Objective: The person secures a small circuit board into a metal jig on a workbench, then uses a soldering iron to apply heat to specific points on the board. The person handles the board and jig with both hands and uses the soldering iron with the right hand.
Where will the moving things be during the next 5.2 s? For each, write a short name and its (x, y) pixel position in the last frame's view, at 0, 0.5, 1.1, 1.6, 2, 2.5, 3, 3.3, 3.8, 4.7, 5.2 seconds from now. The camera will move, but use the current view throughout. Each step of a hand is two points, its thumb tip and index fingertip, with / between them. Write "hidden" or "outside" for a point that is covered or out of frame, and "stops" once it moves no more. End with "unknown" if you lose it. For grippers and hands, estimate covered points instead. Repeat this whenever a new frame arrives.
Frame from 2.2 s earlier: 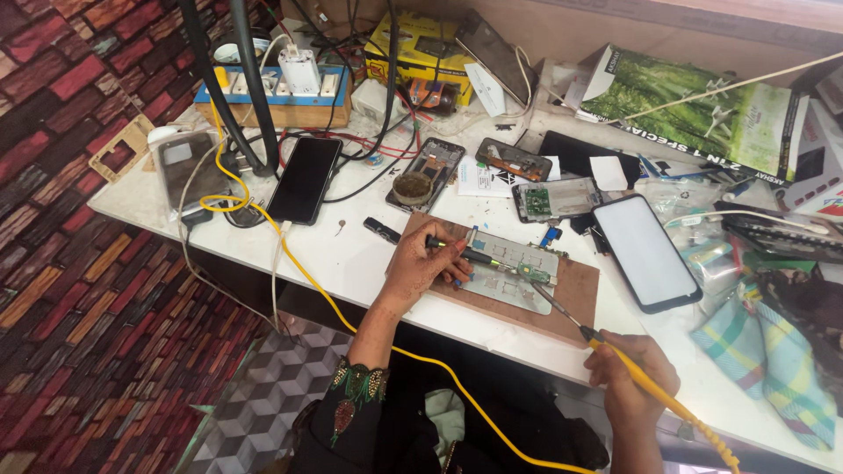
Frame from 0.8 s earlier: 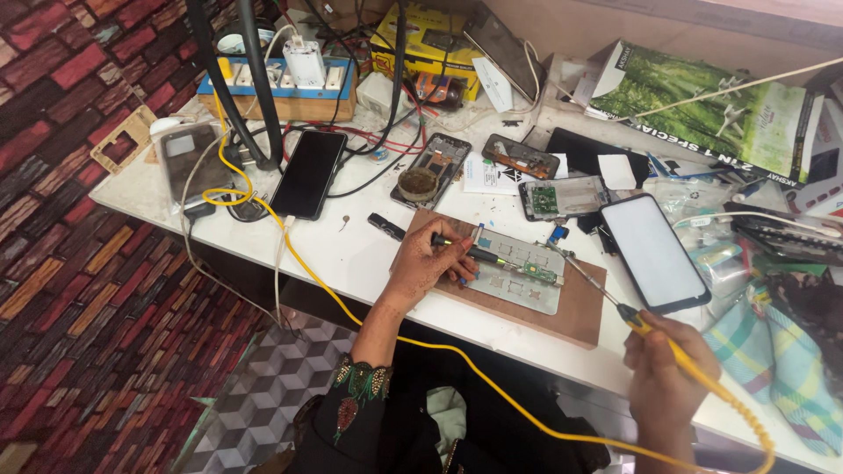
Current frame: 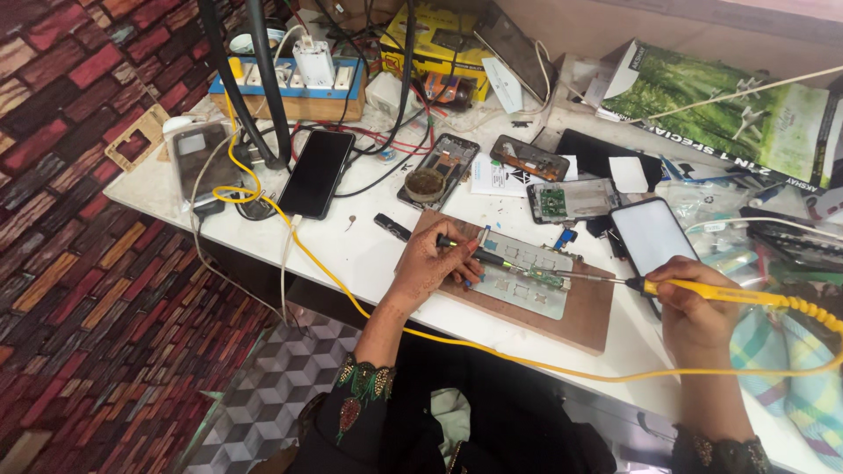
black and green precision screwdriver: (487, 255) (487, 256) (487, 255) (486, 255) (486, 256) (485, 256) (478, 279) (503, 317) (501, 312) (508, 313) (514, 313)
left hand: (472, 243)/(465, 249) (472, 244)/(463, 250) (473, 242)/(464, 250) (471, 242)/(464, 248) (472, 243)/(463, 250) (471, 244)/(464, 249) (468, 287)/(459, 289) (503, 329)/(487, 329) (498, 328)/(485, 331) (510, 332)/(498, 329) (519, 335)/(507, 328)

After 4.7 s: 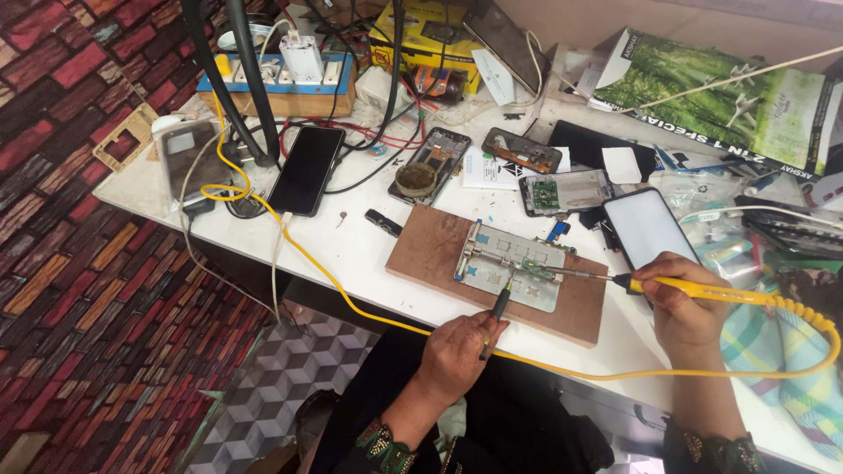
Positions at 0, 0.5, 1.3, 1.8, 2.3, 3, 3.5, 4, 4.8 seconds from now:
left hand: (501, 326)/(489, 323) (510, 329)/(498, 322) (511, 309)/(493, 317) stops

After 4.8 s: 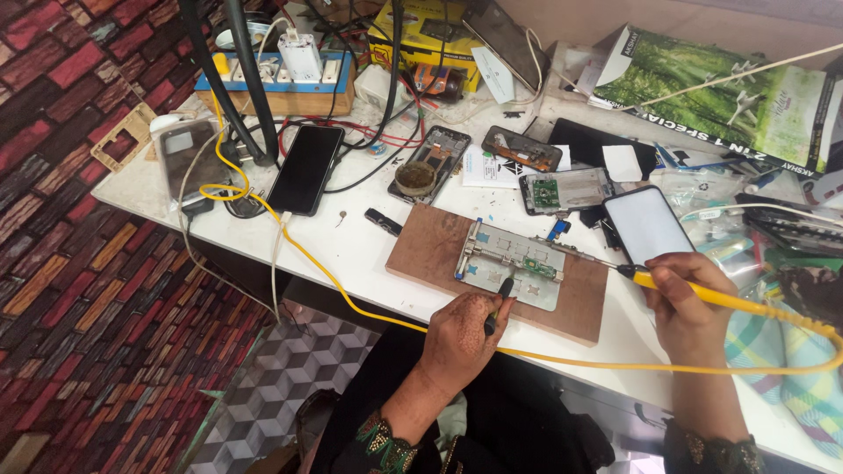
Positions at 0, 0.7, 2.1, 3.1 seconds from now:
yellow soldering iron: (657, 282) (656, 286) (656, 283) (644, 309)
right hand: (663, 275)/(654, 272) (654, 286)/(653, 278) (654, 273)/(647, 273) (641, 305)/(642, 297)

